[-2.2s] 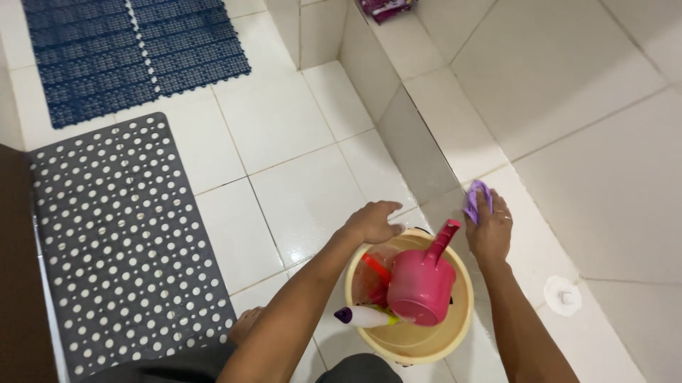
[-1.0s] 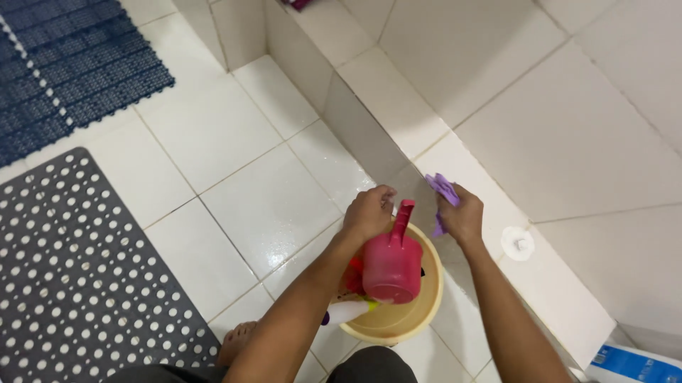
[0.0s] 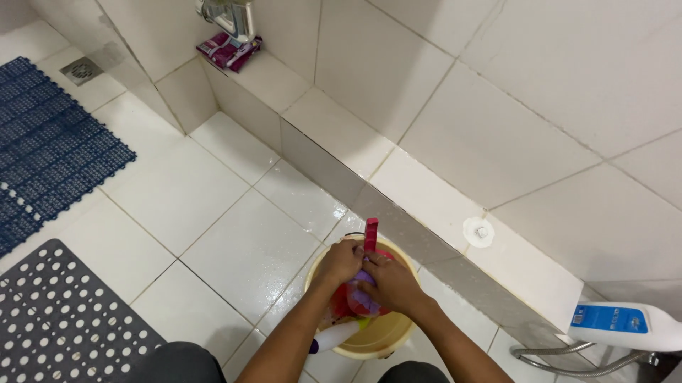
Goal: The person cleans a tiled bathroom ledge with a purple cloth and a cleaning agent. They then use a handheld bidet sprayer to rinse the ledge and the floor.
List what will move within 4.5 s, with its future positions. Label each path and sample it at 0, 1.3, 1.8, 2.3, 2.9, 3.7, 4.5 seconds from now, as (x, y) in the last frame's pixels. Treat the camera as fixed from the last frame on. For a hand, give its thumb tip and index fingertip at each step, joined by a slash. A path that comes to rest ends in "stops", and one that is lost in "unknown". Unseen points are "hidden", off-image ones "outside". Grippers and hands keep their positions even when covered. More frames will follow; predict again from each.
purple cloth: (362, 287) (358, 262) (324, 271) (324, 271) hidden hidden hidden
left hand: (361, 249)/(362, 248) (350, 248)/(352, 247) (394, 287)/(400, 285) (526, 374)/(517, 333) unknown
right hand: (361, 286)/(361, 266) (355, 267)/(357, 246) (416, 310)/(416, 295) unknown

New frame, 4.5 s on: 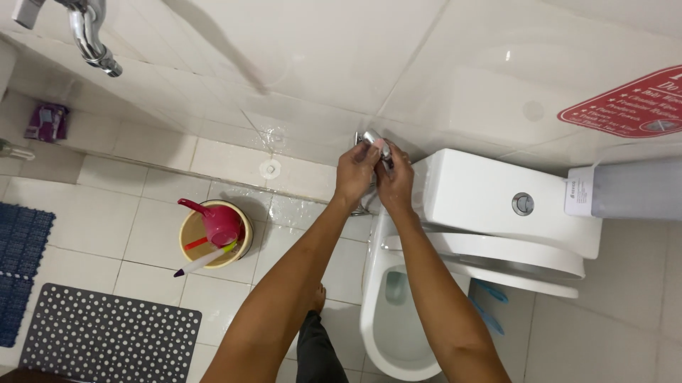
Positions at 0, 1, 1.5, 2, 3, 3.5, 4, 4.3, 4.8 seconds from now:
chrome handheld bidet sprayer: (376, 146) (267, 248) (165, 265) (144, 281) (304, 280) (235, 239) (206, 262) (235, 289) (243, 281)
left hand: (378, 143)/(383, 147) (241, 181)/(254, 189) (155, 189)/(163, 196) (145, 198)/(147, 199) (261, 231)/(274, 229) (210, 254)/(229, 237) (213, 276)/(214, 275) (236, 304)/(232, 306) (243, 299)/(238, 303)
right hand: (379, 162)/(384, 141) (251, 264)/(269, 255) (127, 280)/(166, 272) (104, 295)/(149, 291) (287, 275)/(296, 289) (209, 258)/(234, 248) (240, 224)/(236, 227) (277, 198)/(269, 212) (299, 195)/(293, 207)

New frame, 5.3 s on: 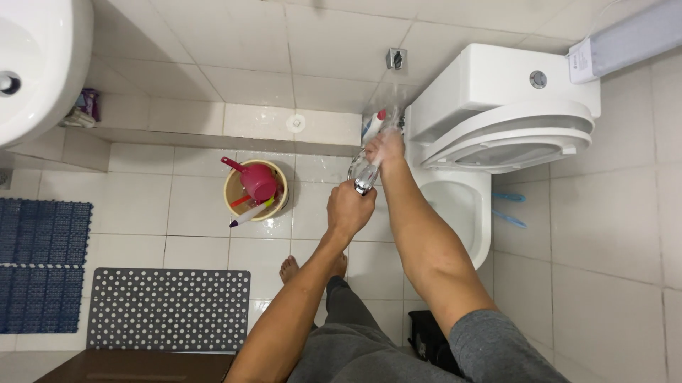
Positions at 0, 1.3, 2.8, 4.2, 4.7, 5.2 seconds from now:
chrome handheld bidet sprayer: (365, 178) (328, 175) (327, 181) (192, 209) (195, 212) (221, 206)
left hand: (371, 190)/(364, 197) (341, 172)/(349, 180) (293, 171)/(304, 166) (186, 205)/(195, 195) (187, 205)/(198, 199) (207, 195)/(226, 188)
right hand: (381, 131)/(382, 132) (339, 205)/(337, 173) (313, 184)/(327, 189) (173, 220)/(193, 214) (175, 224)/(193, 216) (204, 214)/(219, 206)

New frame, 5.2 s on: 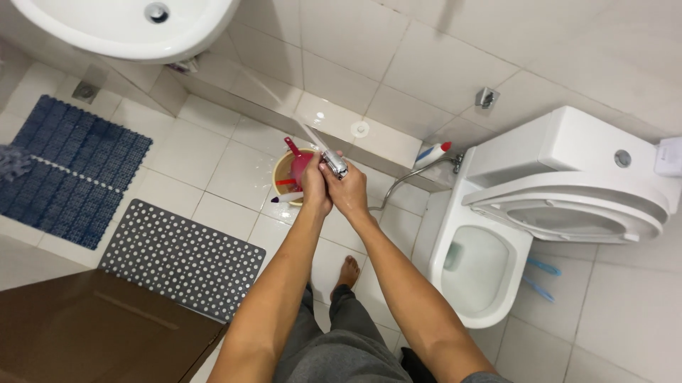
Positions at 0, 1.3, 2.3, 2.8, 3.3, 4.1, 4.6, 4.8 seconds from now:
chrome handheld bidet sprayer: (335, 164) (398, 183) (464, 220) (483, 235) (461, 227) (442, 219) (451, 269) (457, 298)
left hand: (317, 153)/(334, 152) (372, 177)/(376, 175) (431, 204)/(436, 202) (460, 221)/(466, 223) (444, 209)/(449, 218) (428, 198)/(435, 211) (445, 245)/(451, 261) (453, 275)/(454, 290)
right hand: (321, 166)/(330, 165) (387, 182)/(393, 188) (456, 212)/(454, 225) (478, 223)/(469, 234) (458, 214)/(450, 225) (439, 207)/(433, 212) (451, 256)/(444, 258) (458, 285)/(448, 287)

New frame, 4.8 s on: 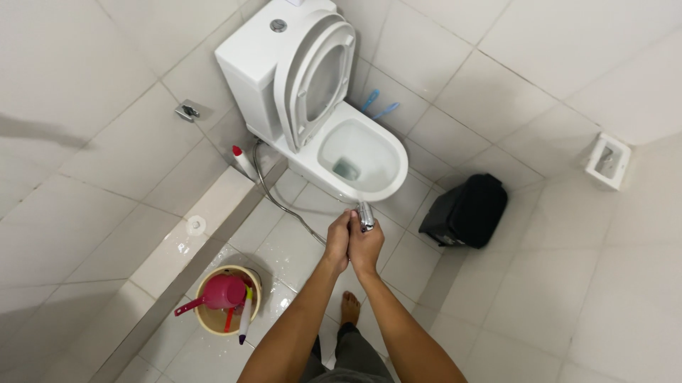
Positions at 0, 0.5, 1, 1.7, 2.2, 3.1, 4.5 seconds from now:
chrome handheld bidet sprayer: (365, 216) (341, 226) (395, 213) (394, 210) (411, 208) (382, 180) (429, 191)
left hand: (346, 211)/(361, 213) (323, 209)/(335, 209) (354, 202)/(363, 200) (374, 169)/(378, 169) (377, 166)/(380, 162) (386, 190)/(376, 192) (430, 202)/(425, 204)
right hand: (353, 213)/(356, 219) (331, 226)/(335, 231) (382, 207)/(381, 220) (381, 207)/(385, 221) (398, 204)/(399, 216) (401, 147)/(389, 154) (448, 162)/(445, 166)

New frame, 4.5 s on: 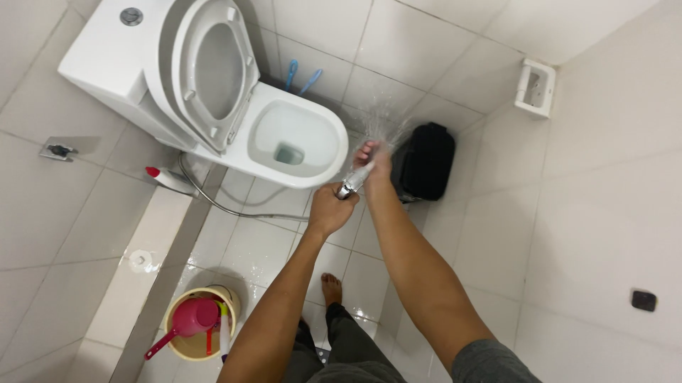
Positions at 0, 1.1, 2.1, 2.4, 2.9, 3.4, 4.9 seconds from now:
chrome handheld bidet sprayer: (351, 184) (344, 161) (404, 208) (443, 230) (443, 241) (405, 213) (409, 240)
left hand: (354, 196)/(351, 199) (357, 164)/(354, 165) (415, 219)/(404, 206) (424, 225)/(413, 211) (419, 230)/(416, 223) (375, 205)/(385, 206) (380, 240)/(387, 242)
right hand: (374, 138)/(372, 144) (365, 157)/(356, 151) (395, 218)/(398, 208) (433, 214)/(425, 221) (433, 226)/(422, 236) (390, 203)/(384, 211) (400, 232)/(394, 245)

